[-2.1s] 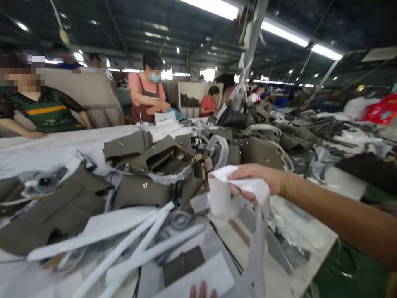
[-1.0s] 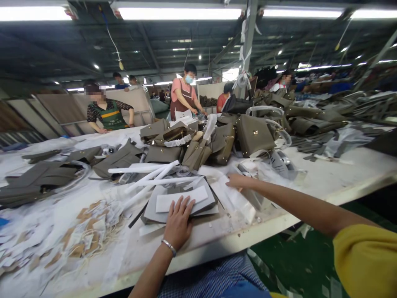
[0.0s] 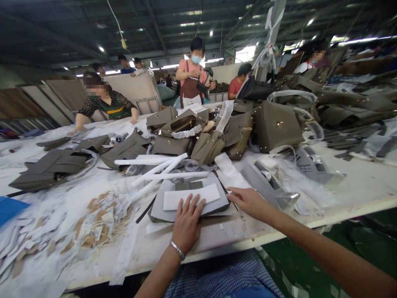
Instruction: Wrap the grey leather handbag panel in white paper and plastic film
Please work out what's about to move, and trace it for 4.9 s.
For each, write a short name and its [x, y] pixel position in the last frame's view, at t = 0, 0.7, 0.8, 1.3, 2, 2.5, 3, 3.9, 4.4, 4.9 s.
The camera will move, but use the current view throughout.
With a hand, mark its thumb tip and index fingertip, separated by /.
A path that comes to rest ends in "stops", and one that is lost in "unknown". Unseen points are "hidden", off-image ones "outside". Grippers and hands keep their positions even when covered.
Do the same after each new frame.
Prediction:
grey handbag with white paper and foam pad: [189, 197] [186, 200] [185, 200] [182, 198] [181, 196] [177, 196] [171, 198] stops
stack of white paper strips: [234, 178] [234, 178] [234, 178] [234, 178] [243, 190] [249, 186] [248, 193] [244, 206] [241, 194] [252, 199]
left hand: [199, 218]/[205, 200] [195, 219]/[200, 201] [194, 218]/[200, 201] [191, 213]/[194, 197] [184, 207]/[178, 190] [183, 208]/[180, 192] [181, 211]/[181, 195] [182, 212]/[185, 197] stops
right hand: [228, 193]/[225, 189] [221, 209]/[215, 204] [219, 207]/[215, 200] [216, 204]/[212, 202] [250, 211]/[252, 193] [263, 193]/[253, 186] unknown

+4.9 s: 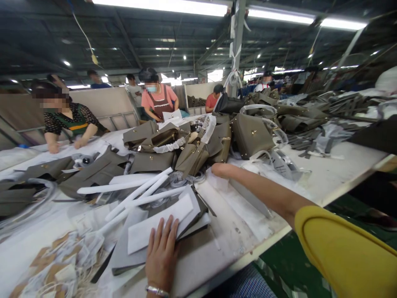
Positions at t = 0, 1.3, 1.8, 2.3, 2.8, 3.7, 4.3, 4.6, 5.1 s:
grey handbag with white paper and foam pad: [160, 227] [163, 227] [160, 226] [162, 226] [161, 222] [158, 219] [155, 217] [157, 218] [132, 208]
single translucent wrapping strip: hidden [244, 217] [249, 211] [235, 290] [203, 237] hidden hidden hidden hidden
left hand: [175, 238]/[178, 221] [175, 239]/[178, 221] [175, 239]/[178, 221] [175, 239]/[178, 221] [172, 239]/[174, 220] [161, 237]/[158, 218] [161, 233]/[148, 216] [162, 233]/[150, 216] [138, 228]/[121, 230]
right hand: [207, 171]/[211, 169] [247, 209]/[248, 211] [245, 197]/[243, 196] [231, 267]/[225, 257] [198, 249]/[196, 229] unknown

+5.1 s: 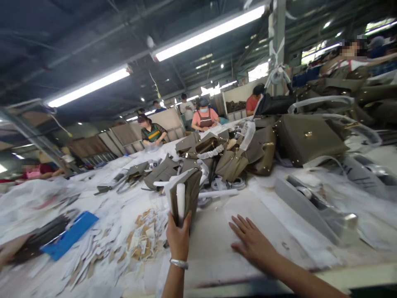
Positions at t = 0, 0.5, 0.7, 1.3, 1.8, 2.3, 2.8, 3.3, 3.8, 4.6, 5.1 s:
grey handbag with white paper and foam pad: [184, 195] [170, 204] [164, 200] [211, 222] [218, 234] [218, 231] [217, 234] [215, 233] [216, 233] [217, 231] [214, 234]
single translucent wrapping strip: hidden hidden hidden hidden hidden hidden hidden [220, 193] [220, 203] [223, 205] [236, 221]
white foam stick: [214, 194] [214, 194] [214, 194] [214, 194] [215, 208] [200, 198] [184, 186] [194, 199] [194, 199] [185, 201] [190, 194]
left hand: [188, 210]/[178, 209] [170, 208]/[162, 211] [170, 213]/[160, 217] [221, 239]/[226, 223] [231, 258]/[235, 241] [231, 256]/[234, 240] stops
right hand: [231, 242]/[227, 222] [230, 241]/[227, 222] [229, 241]/[226, 221] [246, 260]/[242, 255] [237, 202]/[231, 201] [215, 202]/[212, 200] [202, 191]/[203, 189] [222, 199]/[225, 196] [224, 204]/[225, 203] [206, 186]/[201, 180] [261, 248]/[239, 234]

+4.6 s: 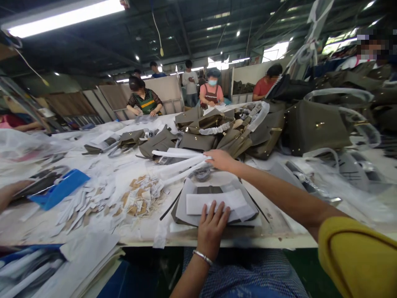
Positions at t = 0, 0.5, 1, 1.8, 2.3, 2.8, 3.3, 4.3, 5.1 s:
grey handbag with white paper and foam pad: [215, 202] [211, 204] [207, 198] [210, 197] stops
single translucent wrapping strip: [223, 180] [236, 195] [241, 216] [244, 224] [241, 221] [241, 221] [242, 222] [247, 234] [247, 242]
left hand: [224, 221]/[229, 209] [223, 221]/[229, 208] [219, 210]/[225, 198] [236, 223]/[239, 202] [232, 217]/[238, 202] [232, 218]/[238, 203] [230, 217]/[238, 202] [233, 214]/[235, 200] [231, 212]/[236, 200]
right hand: [209, 162]/[204, 156] [256, 219]/[238, 206] [247, 212]/[240, 209] [248, 220]/[241, 215] [219, 189]/[219, 183] [225, 190]/[224, 190] [251, 217]/[242, 213] [269, 247]/[249, 235] [270, 270]/[249, 256]

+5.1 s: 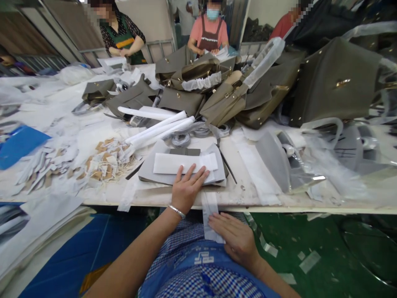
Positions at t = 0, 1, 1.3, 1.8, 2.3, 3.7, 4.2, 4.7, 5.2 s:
grey handbag with white paper and foam pad: [183, 166] [178, 165] [179, 165] [179, 165] [176, 166] [176, 166] [175, 166] [181, 165] [180, 166]
single translucent wrapping strip: [211, 211] [208, 170] [210, 169] [209, 168] [210, 164] [210, 165] [209, 165] [208, 164] [208, 167]
piece of clear tape: hidden hidden hidden hidden hidden [315, 193] [302, 197] [209, 157] [206, 161]
right hand: [226, 235]/[209, 224] [207, 161]/[205, 161] [203, 162]/[206, 158] [205, 152]/[206, 149] [306, 156]/[304, 159] [320, 194]/[316, 195] [315, 206]/[306, 200] [214, 163]/[219, 160] [205, 162]/[204, 158]

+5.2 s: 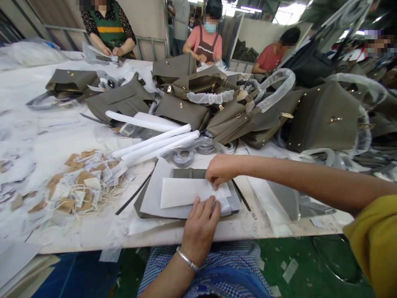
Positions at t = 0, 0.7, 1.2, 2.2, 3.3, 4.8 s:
grey handbag with white paper and foam pad: [188, 194] [189, 193] [189, 193] [189, 193] [190, 194] [200, 194]
single translucent wrapping strip: [221, 196] [220, 194] [220, 193] [221, 194] [221, 197] [229, 195]
piece of clear tape: [216, 187] [215, 181] [214, 181] [215, 180] [218, 185] [225, 184]
left hand: [215, 214]/[220, 203] [218, 215]/[221, 203] [217, 215]/[220, 203] [218, 216]/[220, 204] [216, 217]/[221, 206] [171, 210]/[189, 200]
right hand: [216, 189]/[214, 183] [212, 175]/[211, 170] [210, 172]/[209, 171] [211, 172]/[205, 167] [214, 183]/[211, 173] [213, 224]/[208, 219]

